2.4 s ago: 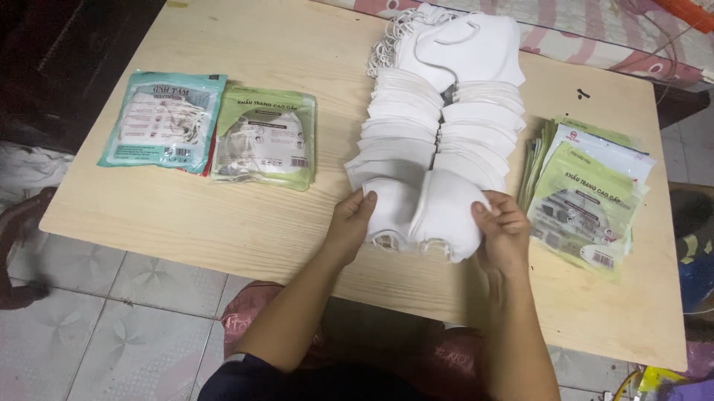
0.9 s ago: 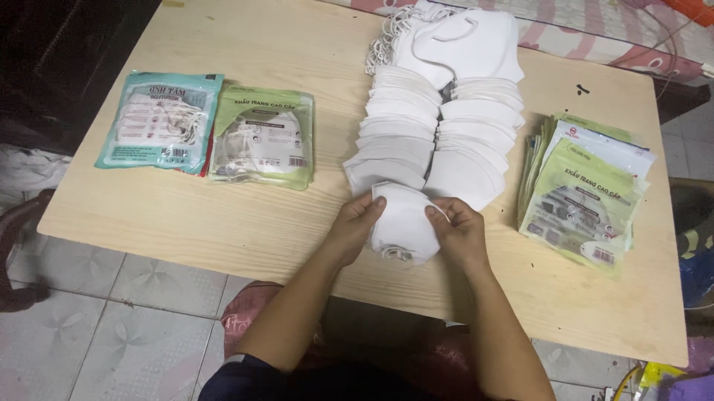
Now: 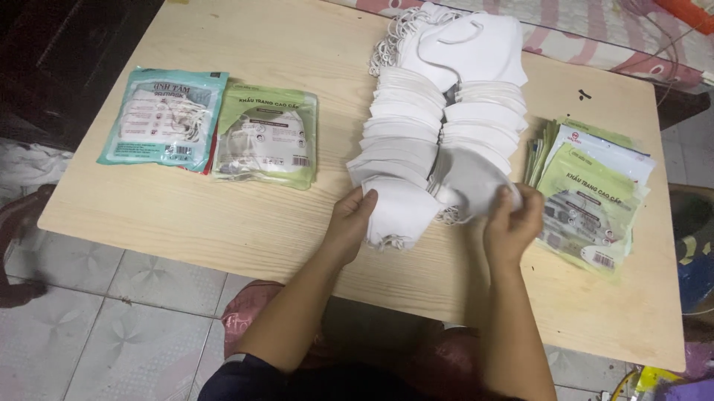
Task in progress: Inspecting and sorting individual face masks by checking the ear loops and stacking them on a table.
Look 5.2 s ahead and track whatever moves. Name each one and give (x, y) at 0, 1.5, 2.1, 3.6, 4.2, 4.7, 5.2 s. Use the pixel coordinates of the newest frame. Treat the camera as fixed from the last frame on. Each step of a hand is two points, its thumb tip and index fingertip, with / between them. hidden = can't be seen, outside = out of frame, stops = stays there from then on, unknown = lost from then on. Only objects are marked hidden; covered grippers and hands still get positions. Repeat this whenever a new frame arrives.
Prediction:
bunch of white face masks: (399, 214) (354, 186) (384, 206) (371, 194) (387, 203) (395, 207) (394, 207)
white folded face mask: hidden hidden (471, 180) (462, 184) (416, 199) hidden hidden
left hand: (370, 189)/(381, 185) (323, 167)/(328, 160) (363, 186)/(371, 180) (346, 179)/(349, 170) (364, 185)/(370, 178) stops
right hand: (508, 190)/(511, 189) (424, 191)/(431, 185) (445, 206)/(448, 205) (499, 186)/(501, 181) (445, 206)/(446, 209) (456, 196)/(463, 192) (471, 188)/(487, 185)

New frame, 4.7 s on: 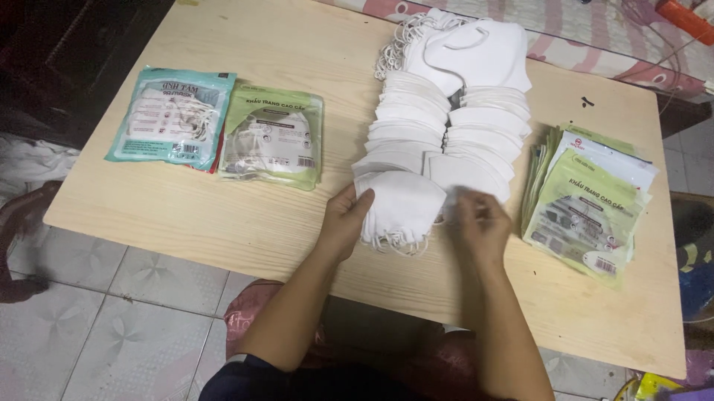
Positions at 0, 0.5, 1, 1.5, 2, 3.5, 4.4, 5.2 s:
bunch of white face masks: (399, 208) (398, 208) (389, 209) (404, 213) (403, 212) (403, 211) (415, 232) (418, 238)
white folded face mask: (460, 178) (453, 185) (445, 200) hidden hidden hidden hidden hidden
white folded face mask: hidden hidden hidden (455, 179) (470, 179) hidden hidden hidden
left hand: (370, 187)/(377, 180) (373, 189)/(377, 181) (375, 192)/(380, 185) (378, 189)/(382, 182) (378, 189)/(382, 184) (376, 186)/(379, 179) (402, 205)/(407, 192) (377, 210)/(398, 209)
right hand: (460, 198)/(467, 195) (475, 190)/(491, 188) (479, 198)/(479, 201) (467, 195)/(482, 189) (485, 184)/(496, 183) (540, 190)/(549, 193) (418, 258)/(421, 230) (409, 255)/(421, 220)

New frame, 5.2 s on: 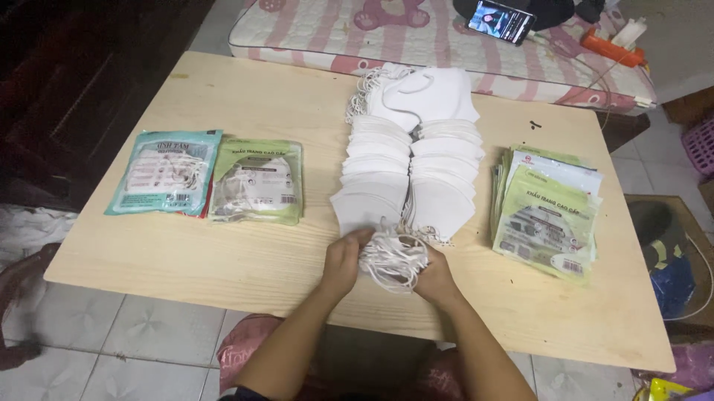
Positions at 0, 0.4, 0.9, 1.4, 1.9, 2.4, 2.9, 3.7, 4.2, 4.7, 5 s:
bunch of white face masks: (393, 256) (390, 259) (385, 264) (406, 255) (379, 249) (391, 260) (370, 274) stops
left hand: (351, 234)/(372, 232) (355, 241)/(376, 236) (348, 243)/(366, 254) (340, 227)/(355, 226) (366, 244)/(370, 236) (370, 247)/(374, 230) (342, 228)/(356, 236) (348, 224)/(361, 233) (349, 226)/(361, 240) (348, 223)/(362, 231) (348, 222)/(362, 227)
right hand: (387, 274)/(395, 240) (378, 282)/(392, 243) (385, 271)/(398, 243) (414, 267)/(420, 247) (398, 271)/(406, 227) (400, 261)/(406, 253) (366, 284)/(372, 264) (388, 277)/(381, 262) (390, 273)/(380, 261) (390, 278)/(392, 250) (398, 275)/(399, 245)

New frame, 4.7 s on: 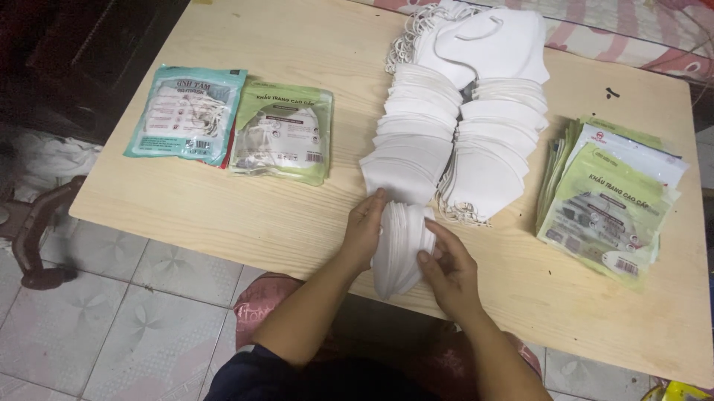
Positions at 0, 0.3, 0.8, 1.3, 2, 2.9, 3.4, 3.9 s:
left hand: (382, 189)/(396, 198) (382, 187)/(396, 193) (382, 190)/(392, 209) stops
right hand: (423, 255)/(429, 224) (432, 252)/(436, 219) (427, 251)/(433, 222) (416, 258)/(421, 233) (421, 257)/(423, 234) (422, 254)/(424, 227) (421, 257)/(420, 236) (417, 258)/(420, 232)

